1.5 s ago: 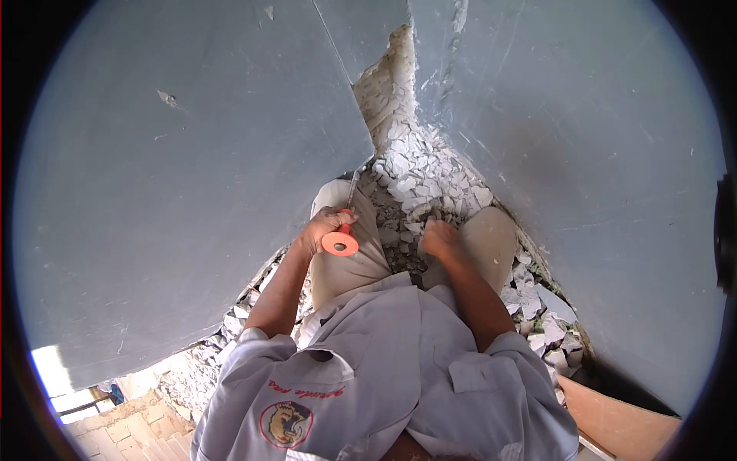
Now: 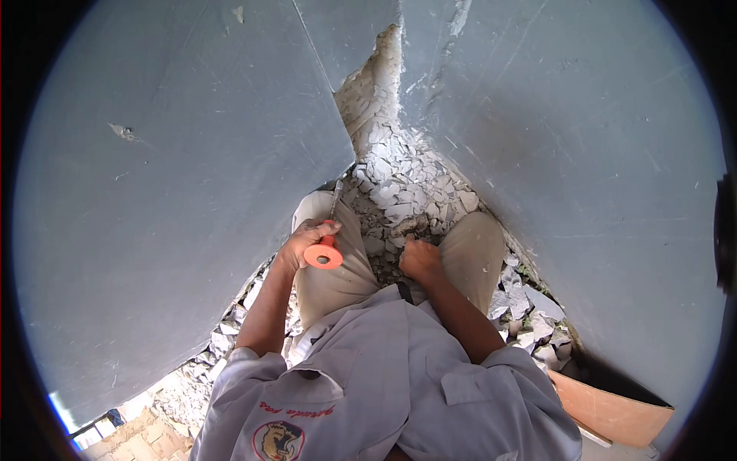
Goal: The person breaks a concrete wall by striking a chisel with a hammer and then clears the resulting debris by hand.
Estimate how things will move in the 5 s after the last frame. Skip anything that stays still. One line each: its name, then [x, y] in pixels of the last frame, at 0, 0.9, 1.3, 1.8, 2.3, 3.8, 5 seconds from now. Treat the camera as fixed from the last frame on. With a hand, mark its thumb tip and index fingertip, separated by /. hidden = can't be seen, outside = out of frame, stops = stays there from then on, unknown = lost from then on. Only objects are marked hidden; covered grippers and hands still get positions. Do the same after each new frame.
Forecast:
chisel with orange grip and hand guard: [328, 236] [330, 236] [332, 239] [333, 239] [355, 244] [384, 201] [366, 155]
hammer with black handle: [411, 233] [419, 233] [419, 233] [420, 230] [420, 230] [441, 221] [422, 219]
left hand: [338, 223]/[337, 230] [340, 224]/[338, 229] [343, 228]/[339, 230] [343, 229]/[340, 230] [353, 256]/[366, 243] [388, 190]/[394, 189] [357, 136]/[368, 137]
right hand: [409, 253]/[412, 244] [410, 254]/[412, 245] [412, 253]/[412, 246] [412, 250]/[417, 238] [410, 248]/[416, 239] [432, 248]/[439, 233] [418, 237]/[432, 220]

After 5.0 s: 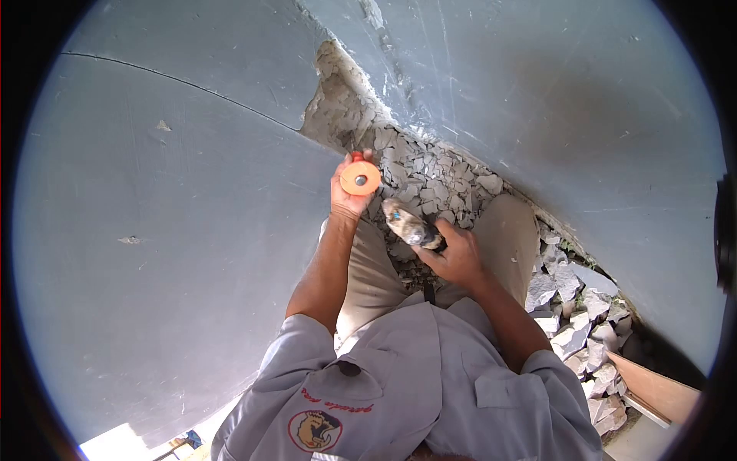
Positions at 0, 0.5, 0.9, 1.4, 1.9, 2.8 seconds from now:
chisel with orange grip and hand guard: [359, 173] [343, 166] [343, 162] [344, 158] [393, 142] [371, 100]
hammer with black handle: [419, 229] [350, 197] [357, 196] [361, 186] [434, 156] [398, 57]
left hand: [346, 156]/[355, 155] [334, 159]/[346, 148] [335, 153]/[346, 144] [337, 156]/[343, 147] [379, 132]/[381, 131] [355, 107]/[356, 100]
right hand: [418, 250]/[431, 228] [364, 215]/[379, 194] [371, 214]/[384, 196] [376, 212]/[391, 196] [424, 182]/[436, 178] [367, 96]/[383, 87]

